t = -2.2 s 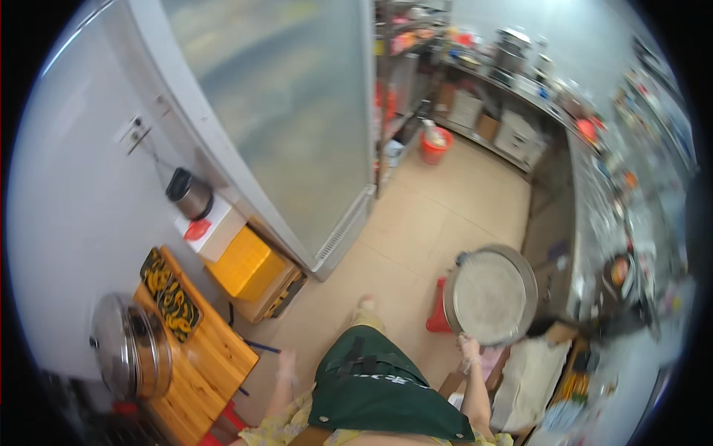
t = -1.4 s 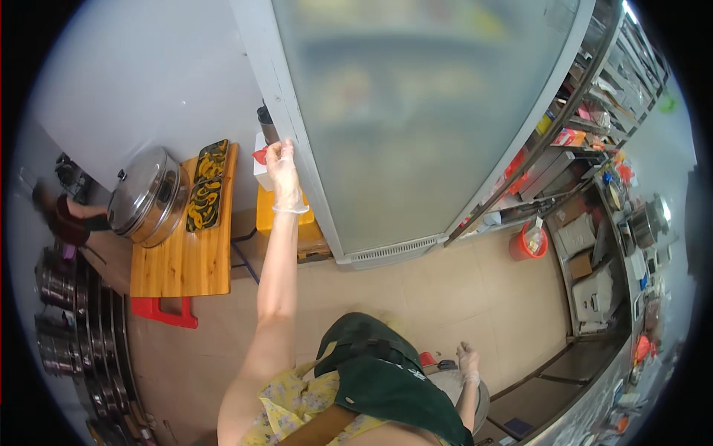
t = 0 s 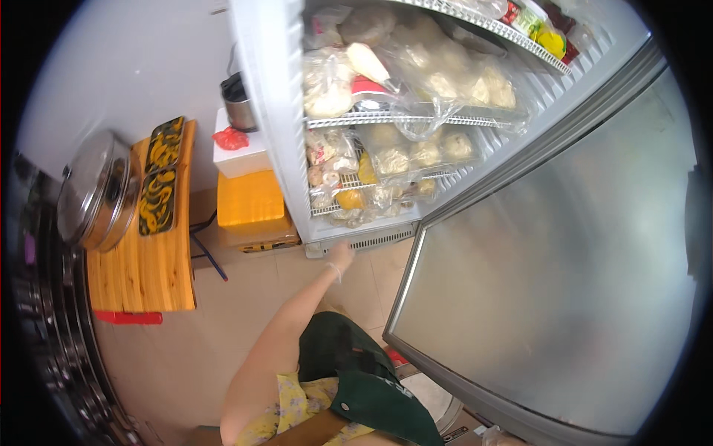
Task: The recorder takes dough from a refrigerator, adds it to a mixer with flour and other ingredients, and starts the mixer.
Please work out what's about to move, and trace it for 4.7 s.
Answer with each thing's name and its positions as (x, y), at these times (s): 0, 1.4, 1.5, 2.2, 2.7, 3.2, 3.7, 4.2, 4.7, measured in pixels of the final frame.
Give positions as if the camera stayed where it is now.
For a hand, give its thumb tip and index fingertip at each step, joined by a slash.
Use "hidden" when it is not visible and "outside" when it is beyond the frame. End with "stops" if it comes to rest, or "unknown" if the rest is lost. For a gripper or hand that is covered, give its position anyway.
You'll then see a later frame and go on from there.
frosted glass refrigerator door: (557, 273) (522, 277) (522, 277) (522, 277) (522, 277) (522, 277) (573, 261) (598, 242) (417, 23)
yellow dough: (350, 196) hidden hidden hidden (345, 235) (331, 286) (291, 311) (267, 334) (263, 316)
clear plastic dough bag: (350, 196) hidden hidden hidden (343, 232) (327, 284) (288, 307) (262, 331) (259, 314)
left hand: (347, 249)/(346, 243) (333, 219)/(326, 213) (325, 235)/(319, 229) (340, 214)/(334, 208) (329, 236)/(326, 240) (317, 295)/(313, 294) (276, 307)/(274, 305) (255, 315)/(251, 312) (253, 303)/(250, 294)
right hand: (533, 411)/(560, 387) (396, 205)/(397, 204) (396, 205)/(398, 206) (402, 200)/(403, 201) (396, 206)/(396, 205) (409, 235)/(402, 234) (502, 411)/(499, 402) (475, 430)/(534, 396) (272, 211)/(334, 188)

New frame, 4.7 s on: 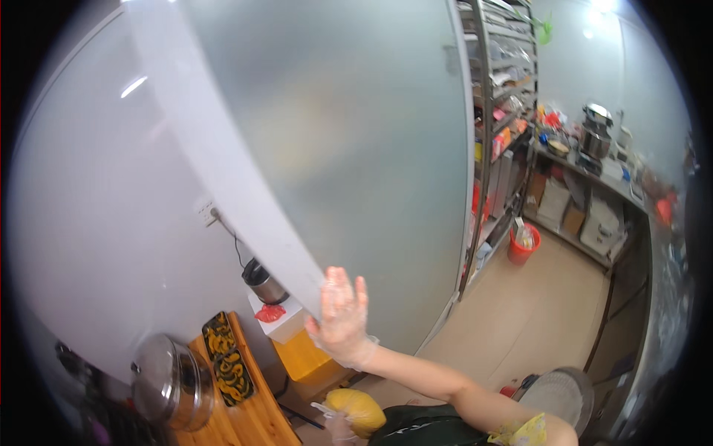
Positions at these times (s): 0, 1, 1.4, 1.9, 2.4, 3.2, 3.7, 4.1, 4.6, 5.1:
frosted glass refrigerator door: (334, 167) (399, 189) (399, 189) hidden hidden hidden hidden hidden hidden hidden
yellow dough: (355, 411) (496, 289) (559, 245) (604, 223) (638, 218) (657, 210) (658, 230) (659, 226) (661, 224) (658, 229)
clear plastic dough bag: (351, 411) (494, 287) (557, 243) (603, 221) (638, 216) (656, 209) (658, 229) stops
left hand: (345, 410)/(340, 406) (492, 284)/(489, 282) (554, 240)/(553, 239) (602, 219)/(601, 218) (637, 212)/(637, 211) (656, 209)/(656, 208) (655, 222)/(655, 224) (662, 226)/(660, 226) (658, 229)/(662, 229) (661, 222)/(661, 224)
right hand: (313, 316)/(326, 284) (581, 330)/(592, 317) (581, 278)/(589, 267) (610, 255)/(617, 256) (640, 225)/(642, 233) (640, 235)/(643, 234) (660, 239)/(663, 241) (659, 230)/(660, 231) (666, 224)/(665, 224) (659, 235)/(660, 237)

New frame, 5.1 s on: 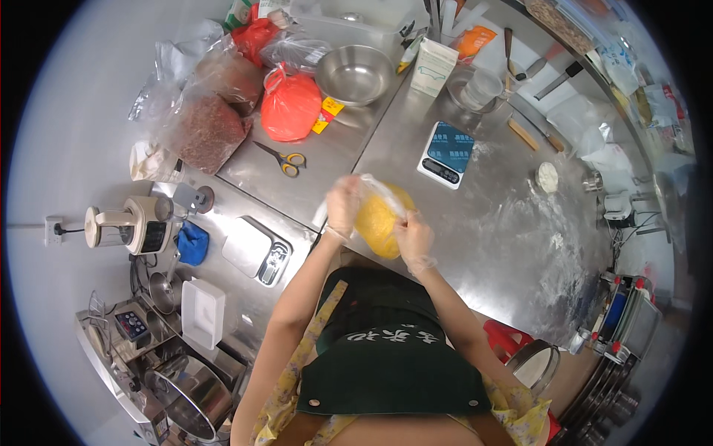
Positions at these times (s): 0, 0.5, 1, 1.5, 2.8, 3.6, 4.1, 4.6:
yellow dough: (381, 219) (388, 220) (386, 218) (385, 217) (383, 212) (440, 243) (394, 226) (385, 228)
clear plastic dough bag: (377, 212) (387, 215) (394, 224) (380, 217) (379, 218) (439, 251) (395, 234) (377, 247)
left hand: (359, 184)/(359, 179) (374, 184)/(372, 175) (353, 196)/(352, 178) (346, 184)/(355, 191) (343, 193)/(339, 195) (454, 229)/(455, 231) (373, 198)/(379, 200) (338, 216)/(348, 212)
right hand: (397, 220)/(404, 216) (436, 234)/(430, 225) (437, 278)/(436, 272) (390, 253)/(398, 244) (382, 238)/(378, 216) (453, 246)/(461, 228) (428, 224)/(422, 211) (410, 225)/(408, 211)

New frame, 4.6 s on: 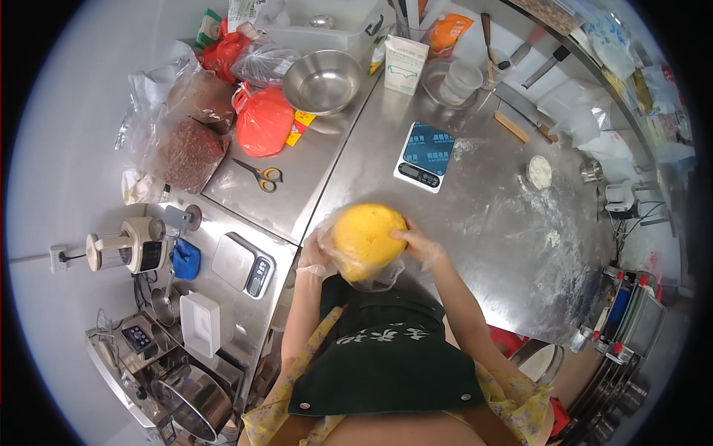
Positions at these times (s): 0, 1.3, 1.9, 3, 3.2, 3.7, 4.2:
yellow dough: (368, 236) (466, 224) (324, 217) (191, 441) (202, 427) (214, 395) (216, 400)
clear plastic dough bag: (359, 256) (163, 39) (163, 71) hidden hidden hidden hidden
left hand: (320, 227)/(330, 222) (166, 65)/(164, 67) (305, 217)/(320, 206) outside (207, 443)/(189, 437) (234, 399)/(224, 392) (229, 391)/(225, 387)
right hand: (390, 234)/(391, 218) (479, 245)/(463, 224) (328, 259)/(320, 225) (193, 424)/(168, 429) (192, 397)/(182, 406) (198, 404)/(193, 406) (177, 336)/(177, 333)

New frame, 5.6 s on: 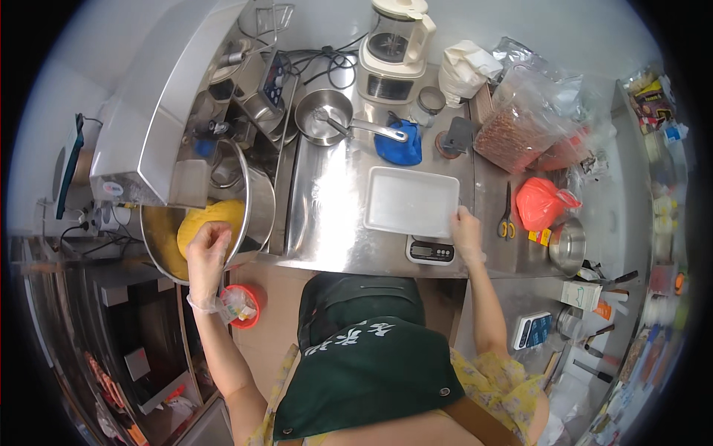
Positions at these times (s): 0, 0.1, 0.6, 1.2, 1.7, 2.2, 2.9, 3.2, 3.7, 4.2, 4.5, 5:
white rectangular plastic tray: (412, 202) (388, 198) (342, 194) (333, 204) stops
small metal scoop bowl: hidden hidden hidden hidden hidden hidden (373, 220) (384, 220) (363, 260) (316, 301) (256, 254) (236, 200)
left hand: (226, 235)/(226, 230) (225, 234)/(224, 229) (213, 336)/(215, 332) (339, 358)/(335, 356) (350, 320)/(345, 316) (352, 314)/(350, 310) (357, 319)/(356, 317) (340, 332)/(339, 330) (347, 399)/(348, 398) (323, 382)/(325, 381) (293, 364)/(294, 363) (306, 358)/(310, 358)
right hand: (453, 214)/(457, 216) (432, 205)/(436, 207) (398, 200)/(406, 198) (374, 248)/(375, 247) (367, 218)/(365, 215) (374, 223)/(372, 221) (379, 225)/(376, 225) (389, 227)/(388, 226) (372, 271)/(370, 268) (333, 310)/(323, 299) (281, 266)/(272, 253) (245, 189)/(252, 187)

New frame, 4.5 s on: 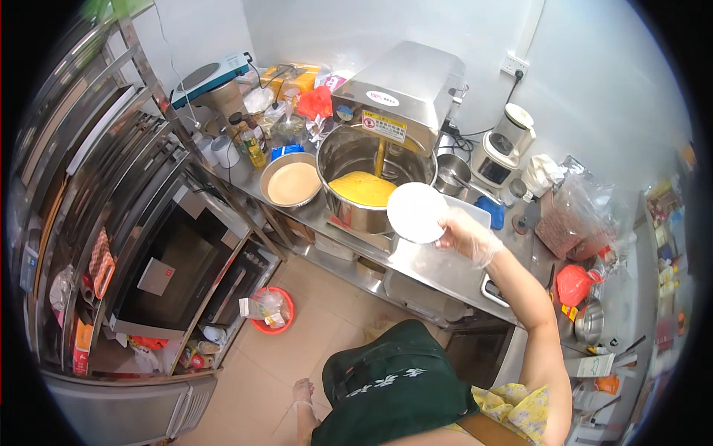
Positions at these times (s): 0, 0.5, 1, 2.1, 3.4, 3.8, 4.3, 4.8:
small metal scoop bowl: (418, 212) (393, 185) (403, 187) (409, 180) (413, 182) (423, 194) (427, 327) hidden
left hand: (307, 380)/(308, 380) (323, 381)/(326, 382) (265, 340)/(267, 340) (278, 322)/(279, 323) (279, 324)/(280, 325) (280, 327)/(281, 327) (281, 335)/(282, 336) (280, 321)/(280, 322)
right hand: (437, 224)/(427, 218) (408, 178)/(408, 183) (421, 185)/(424, 174) (427, 179)/(427, 173) (428, 179)/(435, 181) (435, 199)/(433, 201) (432, 340)/(430, 338) (421, 311)/(420, 314)

